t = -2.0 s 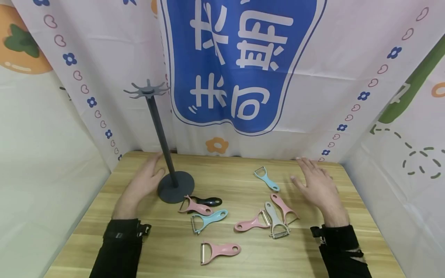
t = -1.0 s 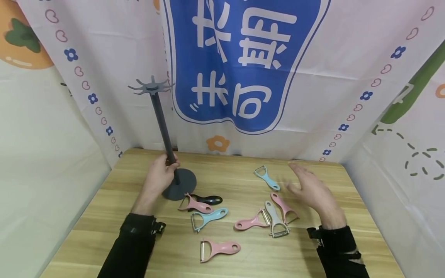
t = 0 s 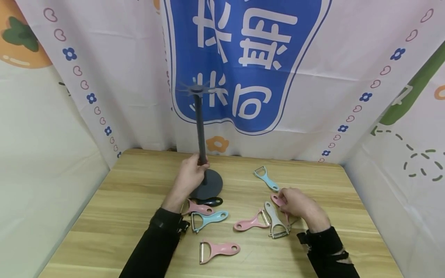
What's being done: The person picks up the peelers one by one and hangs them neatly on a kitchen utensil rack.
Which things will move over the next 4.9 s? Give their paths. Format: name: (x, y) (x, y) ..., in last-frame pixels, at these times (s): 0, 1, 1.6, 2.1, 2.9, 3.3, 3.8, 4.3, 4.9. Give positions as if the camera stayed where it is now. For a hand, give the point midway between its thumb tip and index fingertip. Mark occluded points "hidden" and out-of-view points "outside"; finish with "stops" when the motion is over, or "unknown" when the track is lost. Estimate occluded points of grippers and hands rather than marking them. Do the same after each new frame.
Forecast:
pink peeler: (282, 205) (275, 180) (275, 168) (267, 155) (248, 133) (239, 122) (232, 110) (225, 103) (220, 101)
right hand: (273, 205) (269, 178) (268, 165) (260, 151) (241, 129) (233, 116) (225, 105) (218, 99) (214, 96)

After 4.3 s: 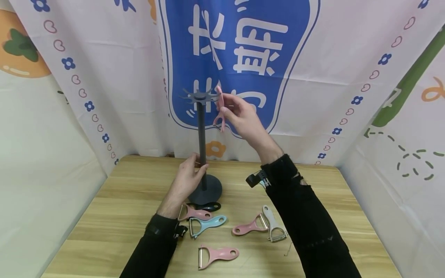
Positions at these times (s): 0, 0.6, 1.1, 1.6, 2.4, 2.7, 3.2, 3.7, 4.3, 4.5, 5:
pink peeler: (220, 107) (216, 106) (214, 106) (211, 109) stops
right hand: (214, 104) (210, 101) (208, 101) (204, 106) (207, 109) (212, 113) (222, 126) (225, 143) (234, 159) (237, 163) (246, 171)

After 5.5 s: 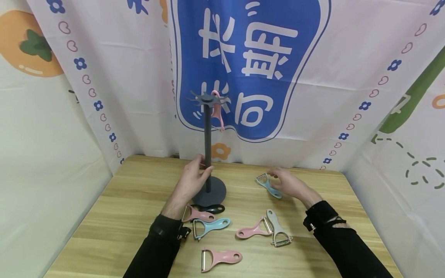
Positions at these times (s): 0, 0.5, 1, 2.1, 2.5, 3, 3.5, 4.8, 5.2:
light blue peeler: (268, 186) (268, 186) (268, 186) (266, 190) (264, 188) (262, 187) (260, 185) (251, 159) (253, 152)
right hand: (262, 179) (267, 182) (266, 185) (259, 187) (256, 186) (255, 186) (253, 183) (245, 160) (246, 152)

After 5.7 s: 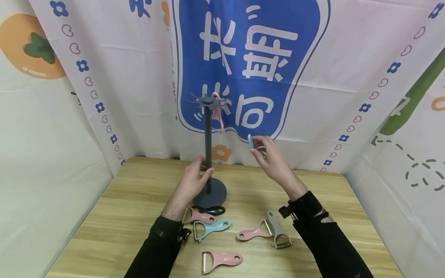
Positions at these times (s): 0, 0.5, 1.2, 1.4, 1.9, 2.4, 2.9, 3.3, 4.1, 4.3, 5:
light blue peeler: (252, 144) (250, 136) (246, 126) (246, 124) (240, 118) (237, 113) (231, 110) (228, 112) (223, 115) stops
right hand: (245, 145) (244, 136) (240, 124) (238, 121) (234, 114) (230, 108) (225, 106) (221, 108) (218, 111) (219, 112) (230, 126)

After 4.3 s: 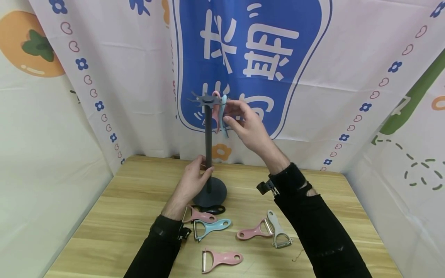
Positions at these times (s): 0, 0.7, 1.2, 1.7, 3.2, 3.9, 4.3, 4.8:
right hand: (220, 111) (230, 125) (233, 138) (233, 155) (237, 195) (239, 210) (241, 218) (238, 228)

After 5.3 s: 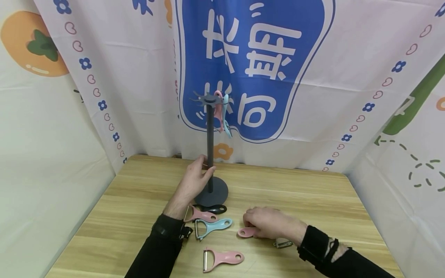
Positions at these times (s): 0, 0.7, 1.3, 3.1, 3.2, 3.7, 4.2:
pink peeler: (250, 232) (248, 229) (245, 220) (240, 178) (240, 176) (239, 164) (238, 153)
right hand: (244, 231) (238, 227) (235, 219) (233, 181) (232, 179) (231, 167) (230, 156)

